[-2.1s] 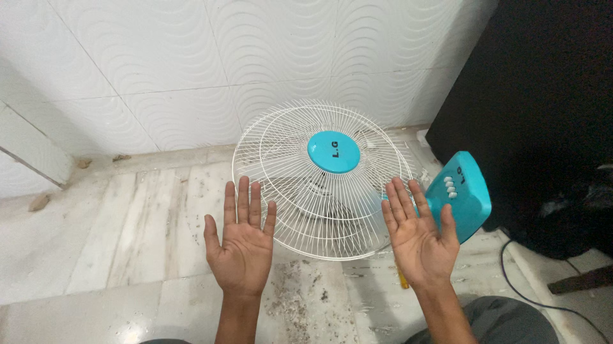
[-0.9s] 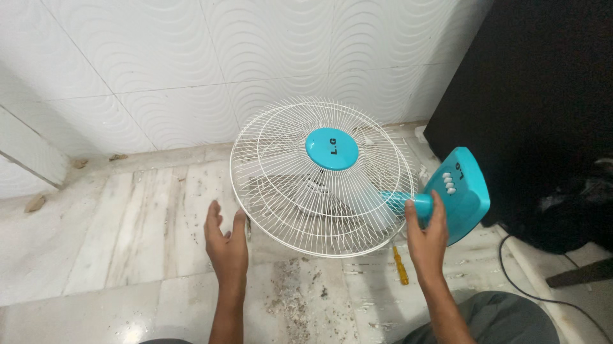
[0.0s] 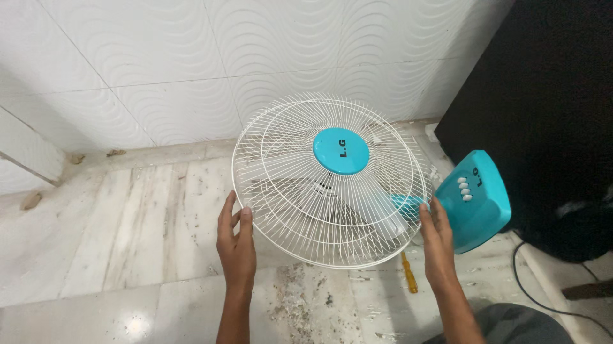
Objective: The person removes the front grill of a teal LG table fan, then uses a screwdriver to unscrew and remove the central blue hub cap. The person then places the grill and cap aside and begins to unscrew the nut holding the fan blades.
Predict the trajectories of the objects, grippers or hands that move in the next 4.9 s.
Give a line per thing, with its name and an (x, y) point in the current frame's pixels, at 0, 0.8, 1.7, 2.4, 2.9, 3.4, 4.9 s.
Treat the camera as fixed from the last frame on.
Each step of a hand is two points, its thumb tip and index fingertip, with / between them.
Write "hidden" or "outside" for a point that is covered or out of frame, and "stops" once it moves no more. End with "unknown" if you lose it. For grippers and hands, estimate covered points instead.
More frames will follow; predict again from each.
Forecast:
white wire front fan grill: (331, 179) (331, 173) (327, 170) (301, 177) (237, 211) (179, 245) (217, 241)
teal table fan body: (398, 202) (398, 202) (398, 202) (398, 202) (398, 202) (398, 202) (408, 192)
round blue LG hub cap: (341, 151) (340, 145) (338, 143) (265, 176) (207, 242) (184, 259) (232, 239)
left hand: (246, 209)/(234, 194) (268, 198)/(236, 181) (253, 208)/(223, 183) (185, 235)/(168, 214) (200, 236)/(211, 227) (150, 275)/(167, 248) (169, 264)/(199, 235)
right hand: (424, 206)/(432, 198) (416, 191)/(429, 180) (422, 195)/(436, 175) (387, 238)/(391, 211) (285, 300)/(290, 276) (201, 336)/(196, 303) (424, 212)/(445, 193)

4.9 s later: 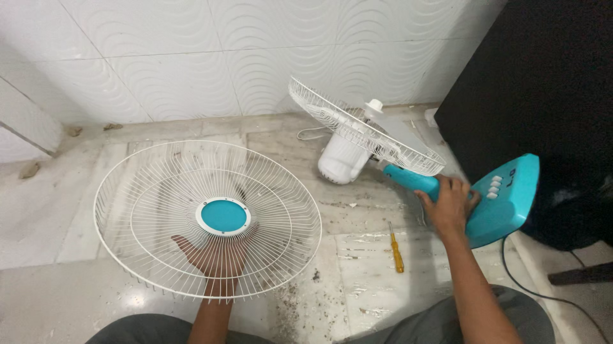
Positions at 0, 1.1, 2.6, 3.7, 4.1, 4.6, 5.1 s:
white wire front fan grill: (208, 218) (268, 234) (302, 209) (326, 250) (325, 249) (321, 249) (317, 248)
yellow-handled screwdriver: (396, 249) (397, 253) (397, 213) (355, 234) (351, 237) (342, 240) (347, 239)
round blue LG hub cap: (223, 216) (274, 228) (301, 206) (323, 242) (322, 244) (317, 245) (315, 246)
left hand: (160, 239)/(191, 211) (234, 244)/(276, 226) (230, 223)/(226, 238) (306, 241)/(304, 215) (303, 242)/(304, 217) (297, 244)/(301, 217) (299, 242)/(297, 217)
right hand: (417, 194)/(439, 176) (393, 233)/(401, 228) (387, 215)/(392, 193) (360, 238)/(355, 222) (356, 245)/(349, 227) (353, 246)/(347, 235) (349, 241)/(352, 232)

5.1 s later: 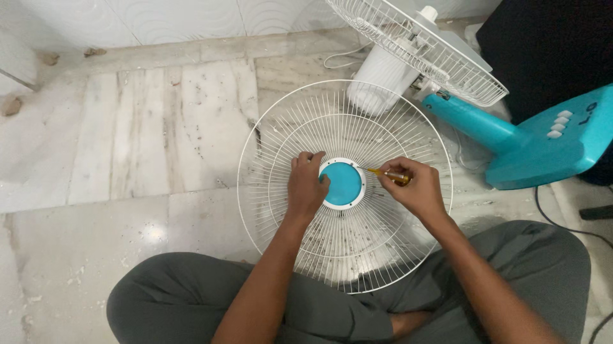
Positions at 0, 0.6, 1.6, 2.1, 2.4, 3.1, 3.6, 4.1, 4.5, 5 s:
yellow-handled screwdriver: (388, 174) (376, 172) (375, 169) (365, 167) (364, 168) stops
left hand: (324, 179)/(323, 153) (327, 177)/(328, 153) (328, 182)/(330, 154) (330, 185)/(330, 154) (330, 185)/(330, 155) (335, 182)/(331, 155) (334, 181)/(330, 155) (334, 184)/(331, 155) (334, 187)/(331, 156) (340, 181)/(331, 155)
right hand: (381, 178)/(384, 168) (369, 174)/(369, 165) (367, 172)/(368, 164) (358, 171)/(356, 164) (357, 173)/(355, 165) (360, 175)/(368, 172) (368, 182)/(372, 176) (364, 173)/(370, 173) (364, 178)/(366, 173) (366, 169)/(374, 170)

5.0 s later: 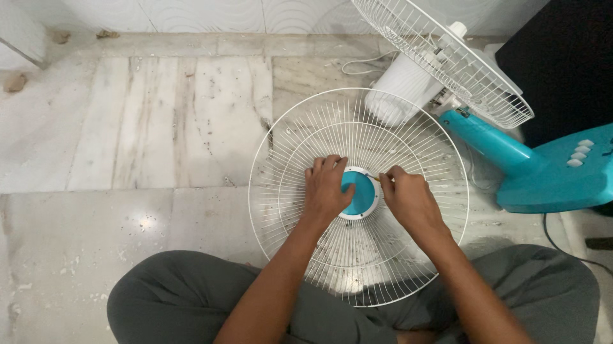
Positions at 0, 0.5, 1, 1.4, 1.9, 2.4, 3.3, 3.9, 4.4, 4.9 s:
yellow-handled screwdriver: (380, 180) (379, 182) (381, 182) (379, 187) (371, 181) (367, 174) stops
round blue LG hub cap: (357, 193) (361, 195) (361, 195) (361, 196) (360, 197) (360, 197) (364, 193) (340, 182) stops
left hand: (352, 187)/(346, 159) (361, 176)/(363, 169) (361, 178)/(364, 170) (362, 177)/(364, 169) (362, 178)/(364, 169) (359, 177)/(364, 169) (358, 178)/(358, 178) (359, 181)/(361, 172) (359, 181)/(359, 172) (360, 185)/(359, 173)
right hand: (381, 176)/(389, 178) (374, 180)/(380, 183) (375, 180)/(381, 180) (376, 187)/(385, 186) (376, 182)/(384, 185) (380, 178)/(372, 176) (384, 178)/(375, 175) (372, 174)/(380, 173) (373, 180)/(365, 172) (368, 174)/(376, 175)

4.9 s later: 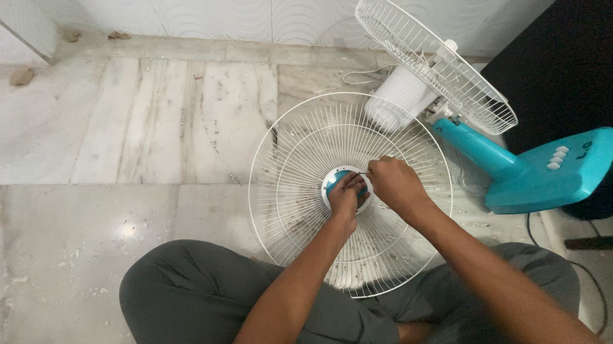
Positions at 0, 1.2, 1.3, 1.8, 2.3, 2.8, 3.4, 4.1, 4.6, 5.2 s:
yellow-handled screwdriver: (369, 173) (366, 175) (365, 176) (383, 175) (382, 179) (374, 176) (384, 183) (376, 196) (369, 201) (371, 201)
round blue LG hub cap: (340, 183) (341, 183) (341, 183) (342, 183) (343, 182) (342, 182) (351, 190) stops
left hand: (359, 186)/(358, 174) (361, 183)/(361, 174) (362, 184)/(362, 174) (360, 183)/(364, 175) (359, 176)/(364, 176) (351, 174)/(361, 175) (359, 175)/(364, 174) (291, 153)/(285, 151) (205, 172)/(204, 166) (201, 165)/(200, 161)
right hand: (368, 174)/(375, 175) (371, 178)/(370, 176) (373, 181)/(369, 179) (383, 180)/(387, 173) (371, 180)/(372, 166) (365, 179)/(364, 169) (367, 184)/(368, 177) (356, 196)/(359, 187) (352, 201)/(354, 194) (353, 200)/(355, 193)

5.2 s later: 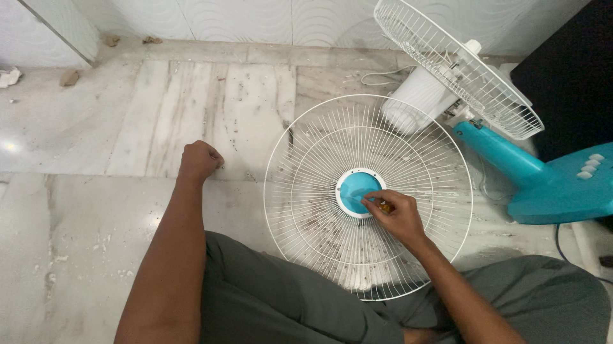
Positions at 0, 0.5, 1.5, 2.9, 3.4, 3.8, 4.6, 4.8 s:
yellow-handled screwdriver: (382, 204) (389, 196) (364, 201) (371, 197) (366, 187) (357, 188) stops
round blue LG hub cap: (360, 193) (360, 193) (363, 191) (364, 191) (358, 196) (355, 179) stops
left hand: (220, 164)/(219, 161) (315, 174)/(310, 173) (328, 193)/(330, 183) (335, 198)/(339, 180) stops
right hand: (364, 204)/(367, 197) (384, 204)/(390, 194) (359, 205)/(361, 194) (366, 205)/(365, 192) (358, 189)/(367, 195) (354, 193)/(362, 193) (365, 195)/(354, 188) (366, 197)/(354, 192)

